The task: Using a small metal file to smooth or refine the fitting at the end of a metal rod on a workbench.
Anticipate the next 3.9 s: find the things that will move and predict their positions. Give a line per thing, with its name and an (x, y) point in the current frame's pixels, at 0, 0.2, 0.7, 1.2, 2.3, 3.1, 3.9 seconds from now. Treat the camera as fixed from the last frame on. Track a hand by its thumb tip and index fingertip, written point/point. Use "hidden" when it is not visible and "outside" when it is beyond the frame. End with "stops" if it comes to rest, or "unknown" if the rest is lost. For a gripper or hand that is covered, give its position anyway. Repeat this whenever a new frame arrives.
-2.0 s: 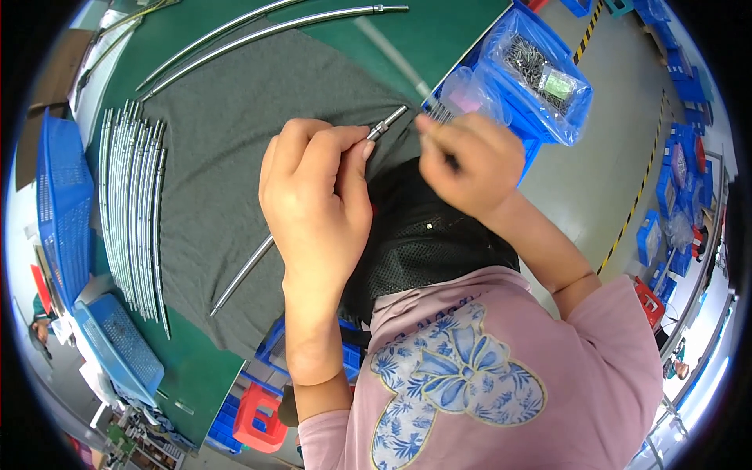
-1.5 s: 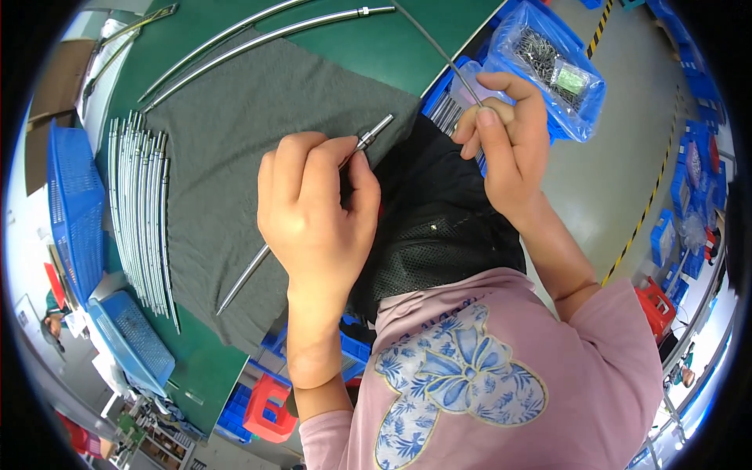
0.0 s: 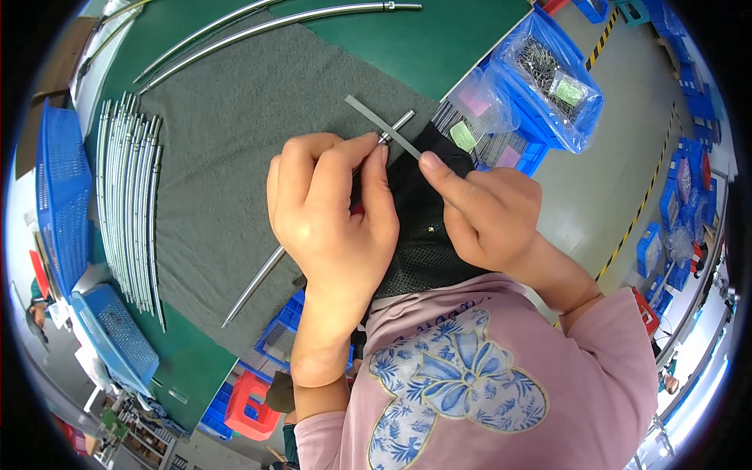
steel rod with collar fitting: (313, 216) (313, 217) (316, 221) (317, 216) (316, 238) (321, 222) (317, 219)
small flat metal file: (394, 135) (386, 126) (416, 155) (383, 114) (389, 125) (403, 118) (407, 115)
left hand: (374, 153)/(371, 148) (377, 152)/(377, 150) (380, 153)/(376, 156) (378, 156)/(379, 150) (390, 163)/(386, 174) (402, 147)/(400, 149) (399, 139)/(396, 146)
right hand: (458, 189)/(424, 156) (450, 188)/(408, 147) (474, 205)/(430, 168) (442, 186)/(408, 149) (433, 171)/(405, 145) (451, 165)/(427, 135) (451, 161)/(428, 134)

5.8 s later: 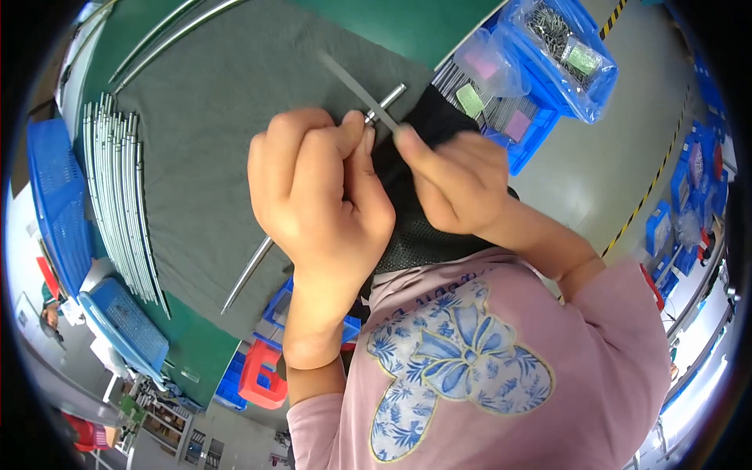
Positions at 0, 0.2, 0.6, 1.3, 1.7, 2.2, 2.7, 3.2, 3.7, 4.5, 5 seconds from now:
steel rod with collar fitting: (305, 195) (303, 190) (299, 192) (298, 192) (294, 205) (278, 211) (299, 202) (290, 196) (181, 356) (224, 322) (269, 248)
small flat metal file: (370, 102) (337, 75) (399, 132) (500, 63) (500, 50) (507, 46) (410, 81) (366, 65) (354, 50) (317, 128) (372, 45)
left hand: (361, 132)/(359, 135) (356, 131)/(354, 130) (348, 133)/(346, 130) (354, 127)/(351, 126) (356, 128)/(353, 133) (350, 123)/(345, 112) (375, 122)/(360, 123) (358, 118)/(347, 111) (219, 361)/(198, 355) (172, 387)/(164, 375) (337, 184)/(328, 160)
right hand: (407, 149)/(378, 112) (404, 149)/(378, 115) (439, 159)/(430, 140) (401, 103)/(410, 101) (395, 88)/(419, 102) (449, 81)/(467, 93) (406, 88)/(398, 71) (386, 85)/(385, 72) (376, 77)/(362, 66) (350, 161)/(363, 200) (398, 95)/(390, 136)

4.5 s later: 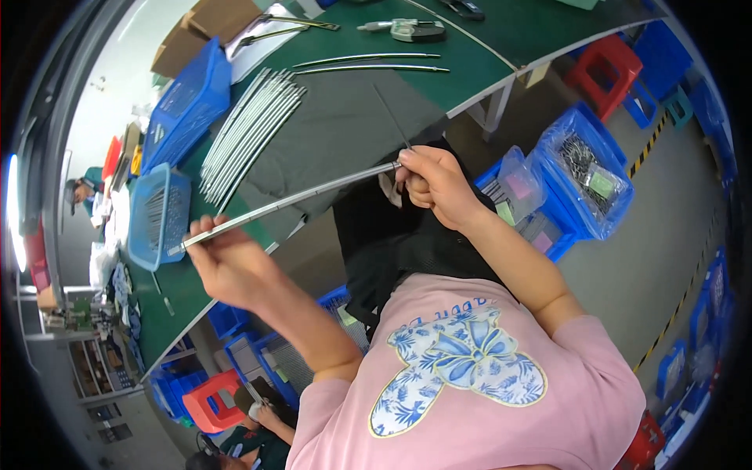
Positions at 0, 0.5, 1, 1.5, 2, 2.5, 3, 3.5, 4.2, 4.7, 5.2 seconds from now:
steel rod with collar fitting: (286, 202) (346, 173) (365, 168) (369, 165) (369, 166) (370, 167) (369, 167) (368, 172) (370, 172) (374, 170) (367, 200)
small flat metal file: (397, 126) (429, 104) (456, 130) (454, 187) (450, 187) (441, 159) (437, 165) (435, 158) (428, 139) (432, 147) (444, 165)
left hand: (185, 243)/(191, 229) (396, 154)/(397, 134) (403, 157)/(403, 147) (407, 157)/(404, 146) (407, 158)/(407, 147) (408, 157)/(406, 149) (409, 153)/(406, 146) (411, 154)/(409, 147) (415, 153)/(411, 147) (415, 154)/(412, 145) (426, 167)/(417, 172)
right hand: (405, 148)/(404, 177) (435, 126)/(428, 151) (465, 155)/(457, 172) (472, 201)/(469, 223) (470, 207)/(460, 195) (473, 192)/(458, 162) (472, 208)/(445, 167) (462, 195)/(434, 156) (460, 198)/(431, 154) (458, 196)/(433, 153) (460, 199)/(444, 167)

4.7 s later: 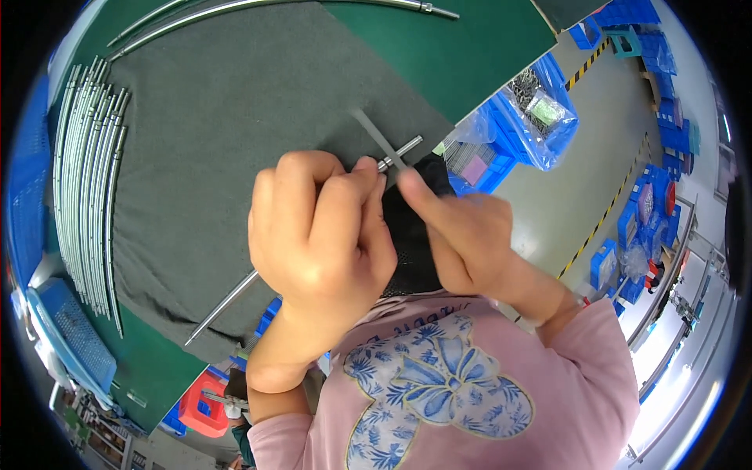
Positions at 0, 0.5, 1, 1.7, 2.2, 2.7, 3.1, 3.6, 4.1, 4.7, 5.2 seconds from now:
steel rod with collar fitting: (300, 236) (292, 251) (289, 241) (290, 232) (280, 247) (287, 254) (286, 249) (292, 245) stops
small flat metal file: (385, 146) (400, 163) (380, 129) (400, 138) (378, 112) (371, 138) (372, 145) (369, 138) (371, 138) (340, 108) (331, 107)
left hand: (364, 179)/(364, 175) (377, 184)/(366, 199) (383, 168)/(372, 180) (383, 159)/(374, 167) (377, 164)/(367, 180) (364, 179)/(358, 193) (359, 179)/(357, 186) (360, 180)/(360, 182) (357, 179)/(355, 185) (356, 182)/(354, 186) (350, 178)/(350, 190)
right hand: (430, 223)/(396, 172) (423, 210)/(405, 177) (422, 184)/(397, 145) (431, 185)/(408, 146) (426, 185)/(398, 141) (423, 205)/(390, 162) (451, 227)/(404, 181) (439, 228)/(396, 176) (407, 209)/(381, 166) (403, 206)/(375, 160) (394, 203)/(363, 157)

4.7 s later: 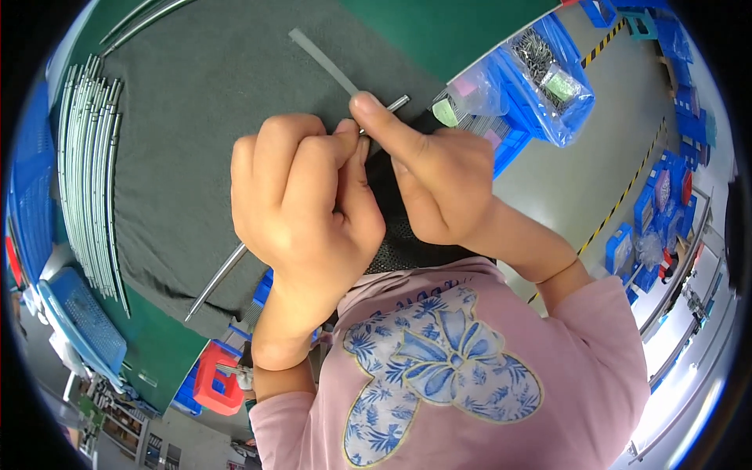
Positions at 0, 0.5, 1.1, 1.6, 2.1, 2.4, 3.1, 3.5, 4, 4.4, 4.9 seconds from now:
small flat metal file: (334, 72) (324, 70) (514, 97) (488, 69) (396, 115) (549, 75) (416, 61) (366, 111) (356, 97) (374, 116) (382, 130)
right hand: (404, 169)/(369, 119) (395, 165)/(357, 116) (475, 152)/(464, 109) (406, 110)/(416, 117) (364, 95)/(383, 109) (446, 90)/(459, 86) (418, 109)/(418, 101) (404, 150)/(389, 153) (392, 149)/(388, 168) (396, 150)/(391, 175) (401, 167)/(396, 196)

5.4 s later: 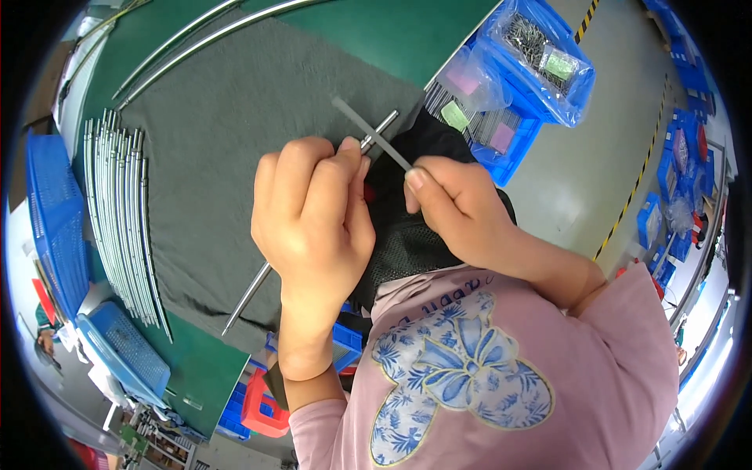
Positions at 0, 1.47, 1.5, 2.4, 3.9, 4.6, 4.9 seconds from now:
steel rod with collar fitting: (303, 220) (304, 227) (307, 226) (308, 228) stops
small flat metal file: (380, 140) (351, 112) (355, 111) (395, 144) (372, 95) (398, 130) (389, 114)
left hand: (355, 157)/(351, 156) (361, 161)/(358, 156) (362, 161)/(358, 157) (356, 168)/(353, 158) (356, 155)/(354, 158) (366, 177)/(364, 157) (369, 170)/(368, 142)
right hand: (400, 170)/(405, 201) (432, 176)/(389, 146) (438, 180)/(395, 149) (431, 194)/(399, 161) (441, 177)/(401, 149) (433, 182)/(400, 152) (454, 185)/(413, 146)

